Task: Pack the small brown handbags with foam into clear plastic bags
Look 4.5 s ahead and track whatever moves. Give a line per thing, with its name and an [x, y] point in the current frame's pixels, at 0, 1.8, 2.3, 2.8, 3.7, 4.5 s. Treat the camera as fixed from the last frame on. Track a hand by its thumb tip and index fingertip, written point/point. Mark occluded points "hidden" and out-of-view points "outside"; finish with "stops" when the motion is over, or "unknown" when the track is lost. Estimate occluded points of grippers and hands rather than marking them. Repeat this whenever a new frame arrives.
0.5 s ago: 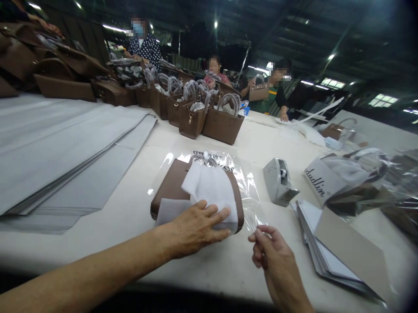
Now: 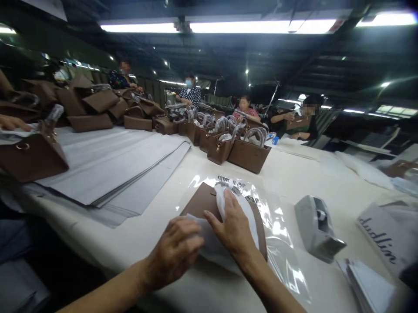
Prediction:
strip of clear tape: hidden hidden hidden [335, 250] [197, 238] hidden
left hand: [197, 244]/[208, 239] [203, 219]/[201, 215] unknown
right hand: [209, 209]/[225, 188] [244, 224]/[234, 214] unknown

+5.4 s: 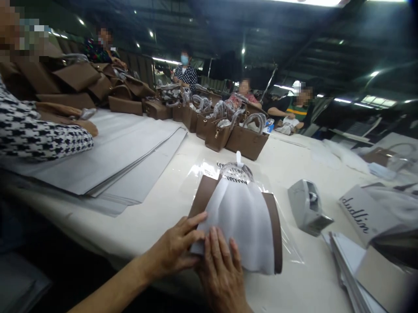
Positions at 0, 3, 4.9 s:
small brown handbag wrapped in white foam: [236, 222] [229, 255] [241, 229]
left hand: [198, 253]/[204, 239] [216, 215]/[214, 189] [254, 228]/[247, 234]
right hand: [202, 263]/[203, 239] outside [248, 202]/[248, 206]

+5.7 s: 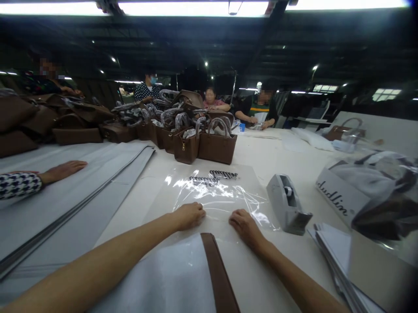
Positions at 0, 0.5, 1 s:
clear plastic bag with black logo: [212, 202] [207, 202] [198, 203]
left hand: [201, 226]/[205, 218] [209, 221]/[203, 220] [210, 204]/[206, 209]

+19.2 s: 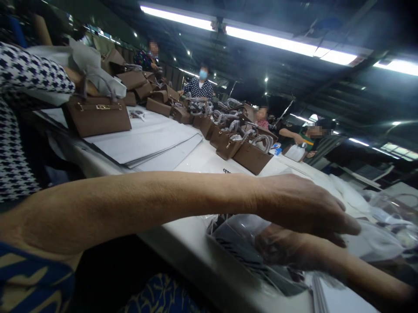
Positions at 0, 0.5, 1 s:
small brown handbag wrapped in white foam: hidden [270, 240] [295, 230]
clear plastic bag with black logo: [287, 243] [286, 238] [303, 222]
left hand: [341, 244]/[330, 236] [355, 205]/[328, 204] [373, 189]/[347, 185]

